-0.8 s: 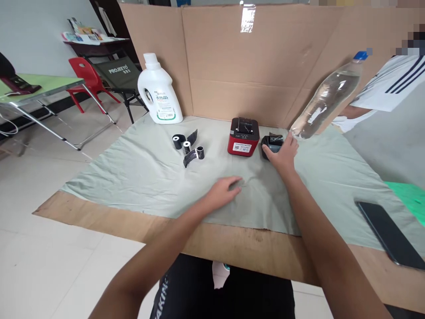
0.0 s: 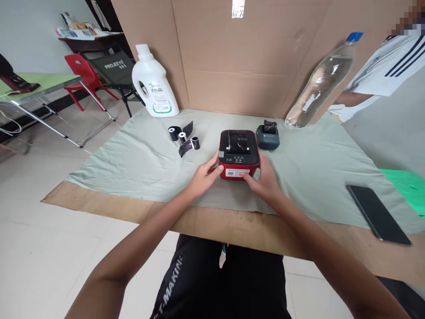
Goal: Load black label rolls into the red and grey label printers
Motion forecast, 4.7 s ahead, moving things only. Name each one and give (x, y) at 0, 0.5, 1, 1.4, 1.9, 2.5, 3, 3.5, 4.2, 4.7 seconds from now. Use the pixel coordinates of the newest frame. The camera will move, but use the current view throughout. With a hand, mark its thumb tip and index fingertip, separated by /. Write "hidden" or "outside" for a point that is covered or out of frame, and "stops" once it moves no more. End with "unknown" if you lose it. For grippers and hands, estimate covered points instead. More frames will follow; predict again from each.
black label roll: hidden hidden hidden hidden (238, 149) (238, 149) (237, 159) (238, 155) (196, 105) hidden
left hand: (224, 163)/(223, 148) (219, 176)/(221, 156) (221, 177)/(222, 164) (217, 167)/(219, 163) (217, 172)/(220, 167) (224, 163)/(222, 146) (246, 149)/(245, 154) (238, 157)/(237, 161) (198, 108)/(187, 100) unknown
right hand: (242, 170)/(251, 147) (241, 181)/(256, 155) (243, 183)/(257, 155) (242, 184)/(258, 154) (266, 166)/(261, 147) (263, 156)/(252, 155) (261, 151)/(252, 161) stops

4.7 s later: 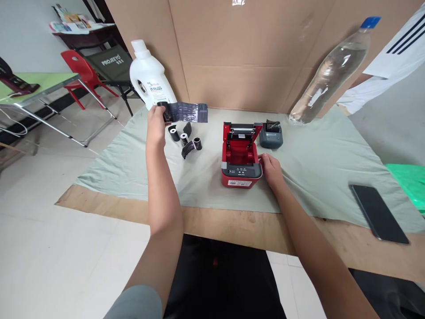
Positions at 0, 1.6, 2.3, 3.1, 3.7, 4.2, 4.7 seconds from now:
black label roll: (174, 133) (174, 133) (172, 133) (235, 133) (242, 140) (244, 154) (243, 156)
right hand: (262, 151)/(255, 161) (261, 154)/(256, 161) (260, 153)/(256, 162) (237, 127)/(237, 130) (249, 143)/(240, 139) (244, 158)/(244, 156) (239, 158)/(236, 159)

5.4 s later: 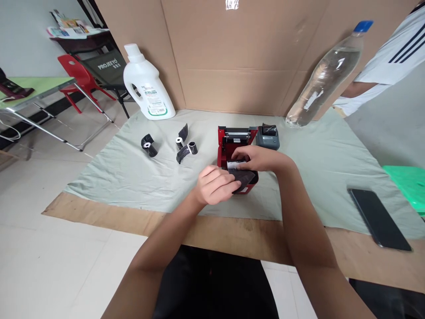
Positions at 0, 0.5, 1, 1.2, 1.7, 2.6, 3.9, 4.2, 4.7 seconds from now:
red label printer: (238, 164) (238, 164) (238, 164) (237, 165) (237, 167) (236, 167) (234, 134) (233, 127) (233, 128)
left hand: (237, 185)/(240, 186) (229, 175)/(236, 177) (230, 169)/(233, 167) (231, 168)/(233, 167) (232, 166)/(235, 169) (222, 163)/(223, 143) unknown
right hand: (235, 168)/(231, 164) (233, 159)/(233, 159) (253, 141)/(251, 147) (258, 126)/(254, 130) (246, 162)/(246, 140) (244, 166)/(242, 152) (234, 152)/(241, 136) (234, 139)/(238, 124) (257, 142)/(280, 127)

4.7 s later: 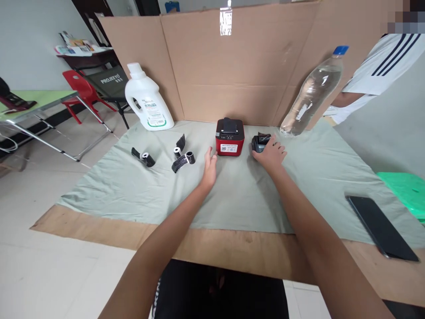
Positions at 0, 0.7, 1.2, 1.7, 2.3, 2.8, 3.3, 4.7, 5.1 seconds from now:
grey label printer: (261, 145) (245, 185) (242, 191) (241, 190) (243, 191) (241, 193) (241, 190) (243, 186) (242, 185)
left hand: (213, 154)/(210, 146) (225, 194)/(232, 175) (223, 194)/(231, 174) (224, 193)/(231, 174) (228, 196)/(234, 178) (229, 198)/(232, 176) stops
right hand: (253, 150)/(274, 136) (236, 187)/(262, 169) (232, 191)/(257, 173) (230, 193)/(256, 171) (233, 194)/(258, 172) (232, 196)/(255, 172) (233, 193)/(252, 172) (231, 191)/(258, 172) (231, 192)/(256, 171)

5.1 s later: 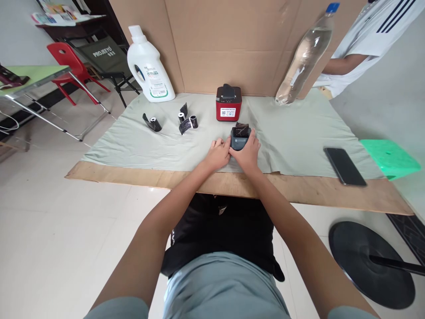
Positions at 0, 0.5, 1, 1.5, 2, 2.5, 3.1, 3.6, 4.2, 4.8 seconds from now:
black label roll: hidden hidden hidden hidden hidden (242, 132) (242, 134) (225, 128) stops
left hand: (229, 152)/(230, 136) (228, 152)/(229, 136) (229, 150)/(230, 136) (236, 145)/(238, 127) (232, 145)/(238, 129) (236, 153)/(243, 152) (235, 156)/(239, 162) (218, 124)/(222, 131) (225, 127)/(221, 125) (223, 126)/(218, 126)
right hand: (230, 147)/(252, 127) (230, 148)/(252, 128) (242, 141)/(257, 128) (257, 134)/(255, 129) (263, 118)/(258, 123) (251, 118)/(249, 125) (246, 136)/(242, 134) (229, 129)/(227, 125) (226, 125)/(226, 124) (225, 123)/(224, 122)

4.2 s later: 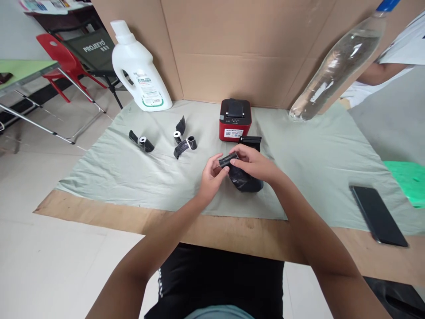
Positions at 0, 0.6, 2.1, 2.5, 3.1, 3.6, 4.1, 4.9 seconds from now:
black label roll: (145, 144) (145, 144) (142, 143) (161, 140) (251, 154) (249, 157) (251, 167) hidden
black label roll: (228, 160) (227, 158) (204, 136) stops
left hand: (229, 165)/(224, 156) (226, 163)/(220, 157) (235, 169)/(233, 162) (236, 179)/(238, 170) (234, 185)/(233, 169) (234, 185)/(233, 170) (236, 183)/(236, 162) (245, 187)/(253, 188)
right hand: (231, 162)/(230, 158) (229, 158)/(229, 153) (146, 146)/(139, 142) (166, 148)/(176, 141) (255, 165)/(261, 161) (252, 164)/(252, 162) (254, 176)/(252, 174) (253, 164)/(253, 154)

